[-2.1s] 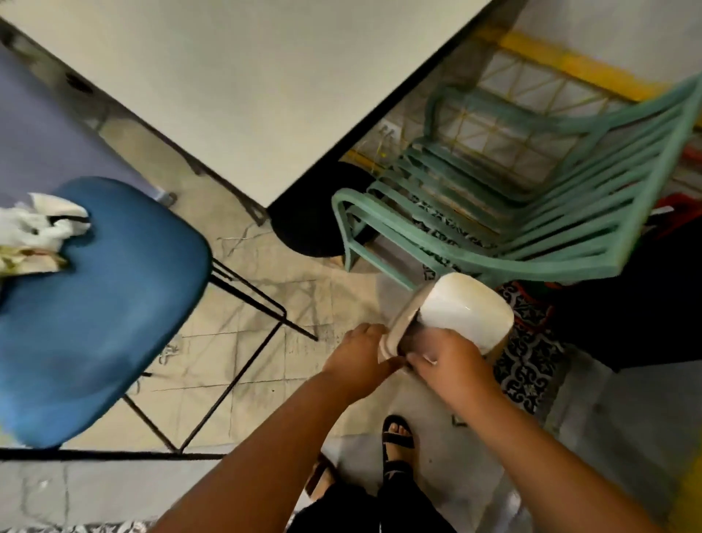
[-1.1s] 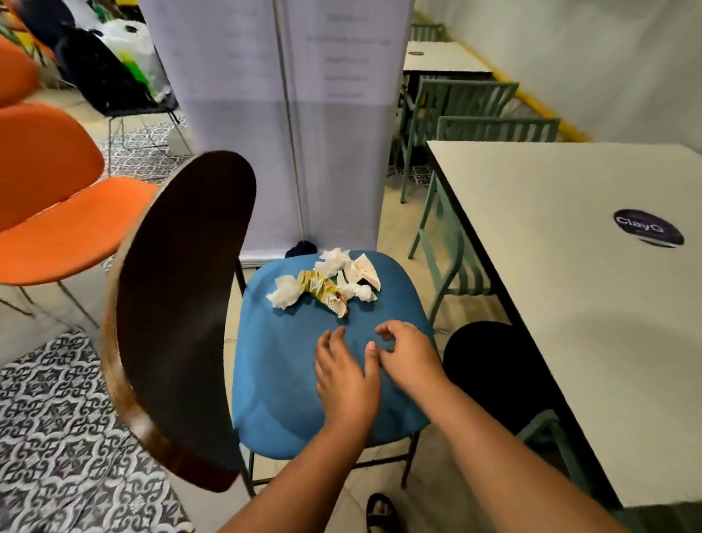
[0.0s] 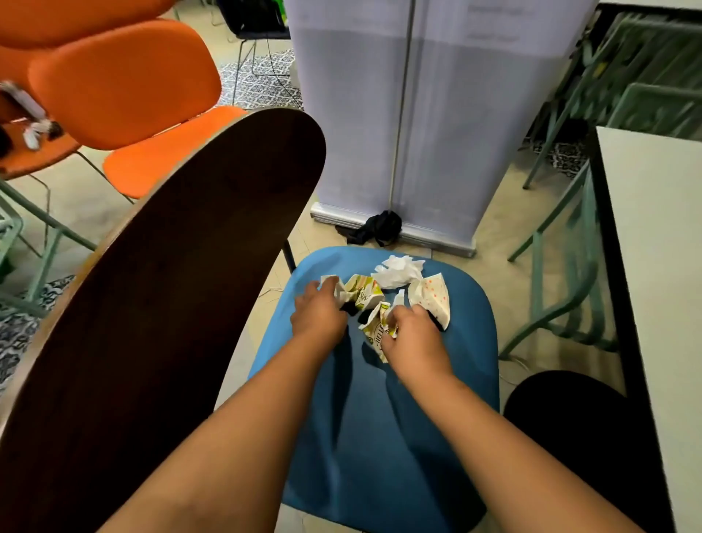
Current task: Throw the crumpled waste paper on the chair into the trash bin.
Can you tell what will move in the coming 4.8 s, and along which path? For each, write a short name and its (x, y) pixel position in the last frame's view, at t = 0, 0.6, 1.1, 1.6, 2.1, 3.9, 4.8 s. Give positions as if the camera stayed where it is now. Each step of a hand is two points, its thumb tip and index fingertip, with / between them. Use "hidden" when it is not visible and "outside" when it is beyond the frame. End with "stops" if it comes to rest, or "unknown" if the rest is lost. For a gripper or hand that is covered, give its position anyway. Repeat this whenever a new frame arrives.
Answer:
small crumpled white tissue: (332, 287) (339, 331) (431, 463) outside outside hidden hidden
crumpled yellow printed wrapper: (377, 327) (396, 365) outside outside outside hidden hidden
left hand: (340, 310)/(334, 278) (329, 343)/(335, 342) (419, 480)/(425, 471) outside outside outside outside
right hand: (390, 331)/(389, 319) (404, 369)/(410, 361) outside outside outside outside outside

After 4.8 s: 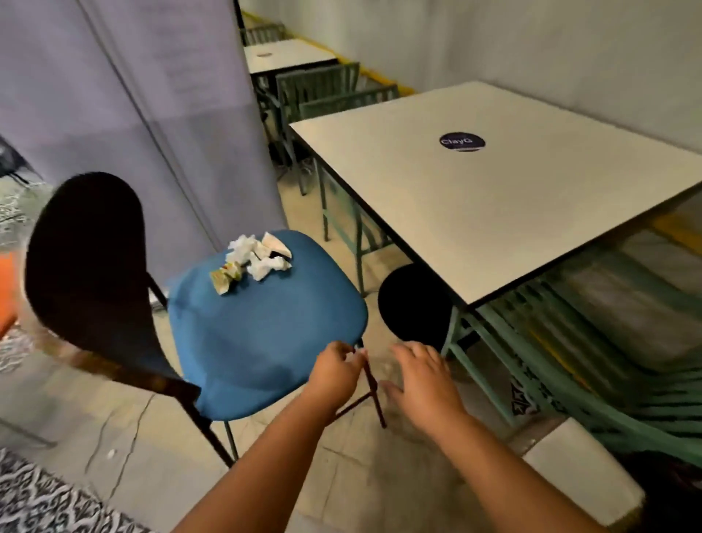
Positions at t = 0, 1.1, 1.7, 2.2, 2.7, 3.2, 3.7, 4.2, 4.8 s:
crumpled yellow printed wrapper: (226, 277) (236, 265) (236, 276) (232, 274) (283, 231) (439, 366) (514, 450) (495, 448) (516, 480)
crumpled speckled cream paper: (274, 245) (274, 245) (274, 254) (290, 246) (335, 255) (498, 443) (532, 488) hidden hidden
white swing lid of the trash bin: (581, 470) (581, 470) (581, 470) (581, 470) (581, 470) (581, 470) (581, 470) (587, 476) (599, 465)
left hand: (364, 348)/(353, 349) (253, 256)/(217, 251) (248, 268)/(222, 267) (246, 271)/(217, 268) (294, 240)/(270, 230) (461, 386)/(436, 352) (547, 482)/(518, 439) (526, 471)/(499, 432) (537, 505)/(521, 459)
right hand: (381, 377)/(390, 341) (280, 250)/(283, 240) (276, 259)/(265, 234) (287, 254)/(283, 226) (318, 270)/(341, 234) (482, 458)/(507, 429) (550, 497)/(550, 505) (547, 502)/(545, 502) (600, 500)/(619, 482)

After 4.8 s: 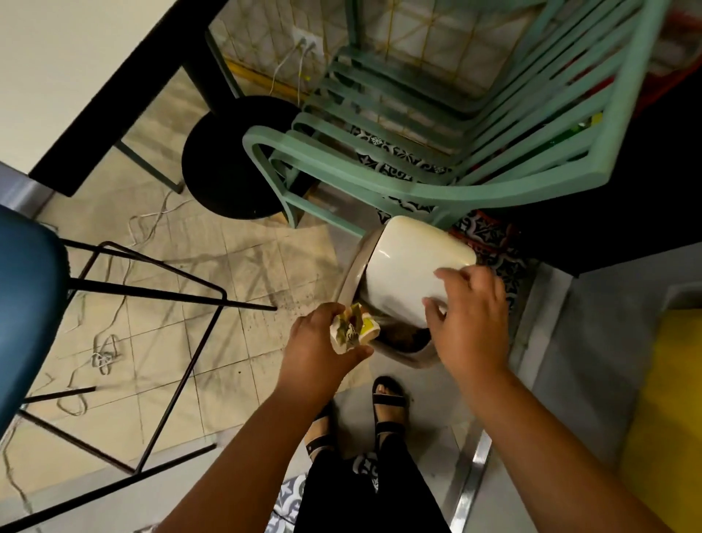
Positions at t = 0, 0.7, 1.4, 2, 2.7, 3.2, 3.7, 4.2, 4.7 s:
crumpled yellow printed wrapper: (353, 327) (407, 322) (394, 323) hidden hidden hidden hidden hidden hidden
crumpled white tissue ball: outside outside outside outside outside outside outside outside (28, 254)
twisted white tissue: outside outside outside outside outside outside outside outside (100, 272)
left hand: (371, 350)/(346, 309) (396, 336)/(393, 304) (384, 324)/(382, 317) (41, 312)/(31, 302) outside outside outside outside (6, 258)/(12, 219)
right hand: (428, 301)/(440, 272) (436, 302)/(458, 261) (443, 307)/(452, 264) (62, 350)/(39, 294) outside outside outside outside (91, 284)/(112, 266)

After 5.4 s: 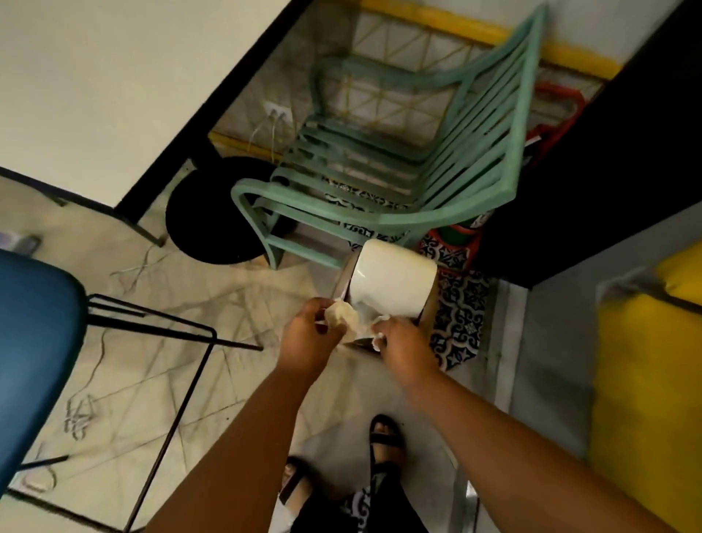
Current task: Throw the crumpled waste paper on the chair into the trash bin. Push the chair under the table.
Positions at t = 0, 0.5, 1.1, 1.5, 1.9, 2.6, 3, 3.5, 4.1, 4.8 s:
crumpled white tissue ball: (342, 318) (322, 325) (379, 337) hidden hidden hidden hidden hidden hidden hidden
white swing lid of the trash bin: (392, 282) (394, 278) (391, 278) (392, 274) (391, 281) (378, 304) (372, 313) stops
left hand: (346, 328)/(337, 306) (326, 330)/(314, 318) (371, 329)/(371, 328) (380, 332)/(379, 327) (388, 336)/(385, 337) (342, 313)/(318, 298) (215, 270)/(157, 220) unknown
right hand: (380, 343)/(373, 333) (366, 334)/(366, 332) (416, 303)/(426, 258) (419, 302)/(429, 259) (419, 301)/(430, 261) (390, 302)/(406, 253) (258, 293)/(249, 216) unknown

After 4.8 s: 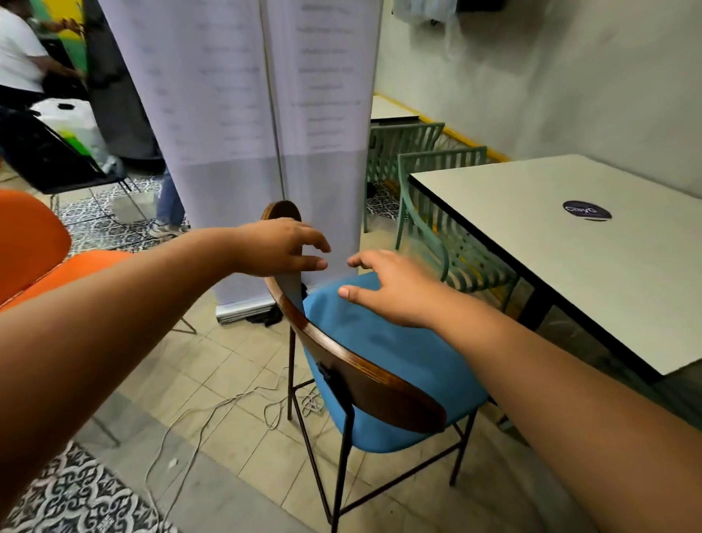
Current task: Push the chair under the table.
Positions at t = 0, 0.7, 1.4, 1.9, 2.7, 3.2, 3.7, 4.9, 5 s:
blue chair with wooden backrest: (389, 363) (389, 363) (395, 341) (407, 334) (410, 331) (412, 333) (405, 338) (434, 317) (438, 316)
left hand: (331, 265)/(330, 253) (257, 271)/(297, 262) (288, 264)/(304, 263) (318, 241)/(326, 237) (318, 236)/(325, 233) (301, 232)/(308, 219) (286, 233)/(304, 223) (339, 218)/(353, 210) (346, 217)/(360, 209)
right hand: (337, 286)/(347, 258) (283, 290)/(319, 290) (301, 309)/(332, 316) (329, 278)/(353, 292) (332, 276)/(349, 285) (322, 280)/(340, 286) (303, 282)/(318, 291) (364, 257)/(379, 261) (372, 255)/(387, 259)

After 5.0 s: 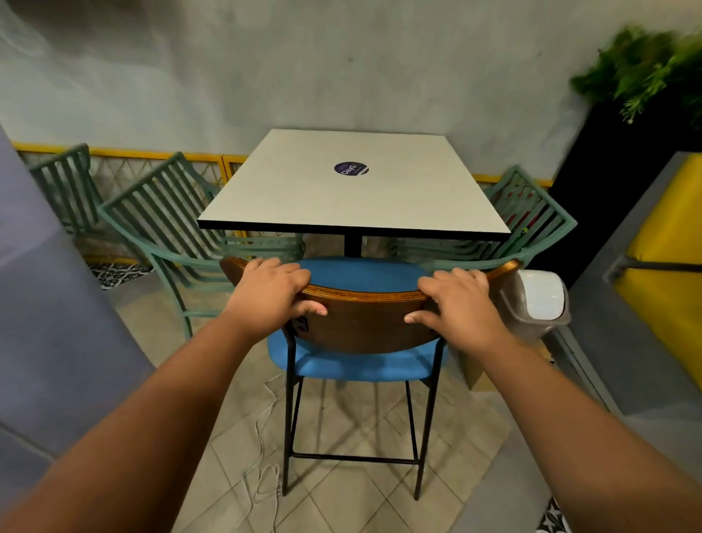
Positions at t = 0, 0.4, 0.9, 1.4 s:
blue chair with wooden backrest: (356, 319) (357, 298) (359, 283) (358, 275)
left hand: (328, 310)/(297, 290) (330, 286)/(302, 270) (333, 268)/(306, 256) (334, 257)/(307, 247)
right hand: (404, 316)/(429, 303) (398, 292)/(422, 279) (396, 275)/(421, 263) (395, 264)/(417, 251)

